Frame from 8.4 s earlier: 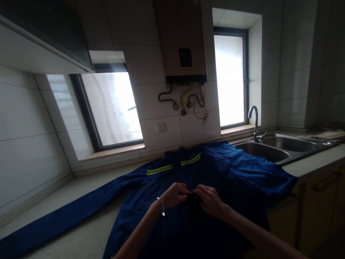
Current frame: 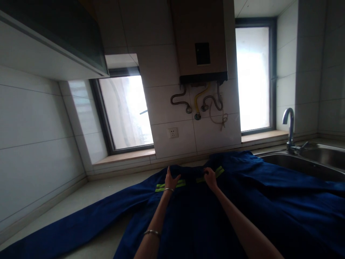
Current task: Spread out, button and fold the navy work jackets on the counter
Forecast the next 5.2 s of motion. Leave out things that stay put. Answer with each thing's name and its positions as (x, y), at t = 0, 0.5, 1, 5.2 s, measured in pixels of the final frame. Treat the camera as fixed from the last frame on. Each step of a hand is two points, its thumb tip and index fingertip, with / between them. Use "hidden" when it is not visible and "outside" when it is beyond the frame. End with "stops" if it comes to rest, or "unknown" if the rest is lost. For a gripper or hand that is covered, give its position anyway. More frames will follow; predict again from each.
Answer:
navy work jacket with reflective stripes: (190, 219) (192, 218) (193, 221) (194, 226)
left hand: (180, 175)/(170, 166) (182, 182)/(181, 173) (176, 175)/(178, 174) (172, 178)/(173, 177)

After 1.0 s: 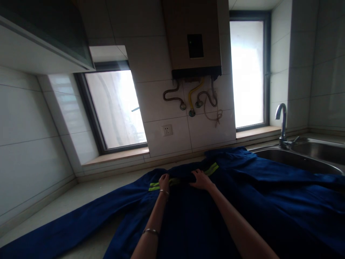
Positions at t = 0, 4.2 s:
left hand: (169, 174)/(171, 173) (164, 177)/(165, 176)

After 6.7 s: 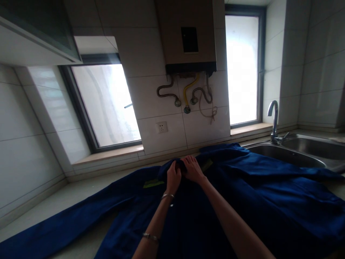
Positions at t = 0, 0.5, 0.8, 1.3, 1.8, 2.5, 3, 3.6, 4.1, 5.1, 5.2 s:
navy work jacket with reflective stripes: (182, 221) (182, 220) (182, 219) (180, 218) (181, 212) (180, 210) stops
left hand: (178, 168)/(179, 163) (162, 174)/(168, 166) (165, 173)/(167, 168) (159, 175)/(164, 168) (163, 159)/(160, 157) (171, 176)/(170, 170) (171, 177)/(173, 171) (171, 176)/(172, 170) (172, 176)/(172, 170) (170, 175)/(164, 171) (170, 176)/(166, 172)
right hand: (184, 170)/(181, 161) (199, 157)/(194, 155) (198, 160)/(194, 156) (203, 164)/(196, 158) (192, 154)/(193, 148) (186, 164)/(184, 158) (182, 170)/(180, 165) (194, 154)/(192, 152) (192, 156)/(194, 157) (178, 156)/(177, 155) (171, 158)/(172, 157)

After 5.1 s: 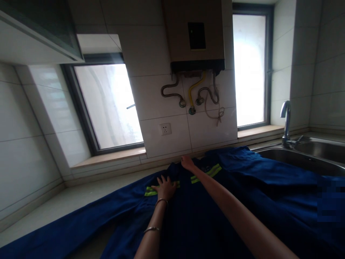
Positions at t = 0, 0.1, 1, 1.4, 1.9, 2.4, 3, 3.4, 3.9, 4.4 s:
left hand: (175, 182)/(169, 176) (176, 183)/(170, 178) (168, 179)/(167, 176) (154, 185)/(149, 183) (153, 181)/(144, 184) (152, 185)/(150, 181) (151, 184)/(148, 180) (150, 184)/(147, 180) (173, 185)/(173, 178) (173, 184)/(172, 177)
right hand: (183, 161)/(182, 159) (176, 162)/(177, 161) (173, 160)/(175, 159) (167, 171)/(170, 165) (166, 178)/(170, 170) (168, 173)/(168, 172) (206, 161)/(204, 162) (198, 159)/(199, 157) (187, 167)/(194, 163) (183, 174)/(186, 168)

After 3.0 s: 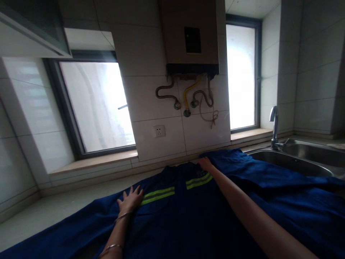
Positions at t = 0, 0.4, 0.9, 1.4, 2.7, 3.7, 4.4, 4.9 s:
navy work jacket with reflective stripes: (181, 223) (181, 225) (180, 226) (181, 227) (180, 226) (181, 226) (181, 226) (182, 232)
left hand: (143, 191)/(140, 186) (141, 190)/(139, 186) (166, 191)/(166, 183) (167, 189)/(165, 182) (171, 189)/(166, 182) (171, 192)/(169, 184) unknown
right hand: (201, 164)/(199, 165) (193, 162)/(193, 160) (181, 171)/(188, 166) (177, 178)/(181, 172) (168, 171)/(168, 165) (164, 178)/(170, 169) (171, 184)/(179, 176) (172, 184)/(180, 175)

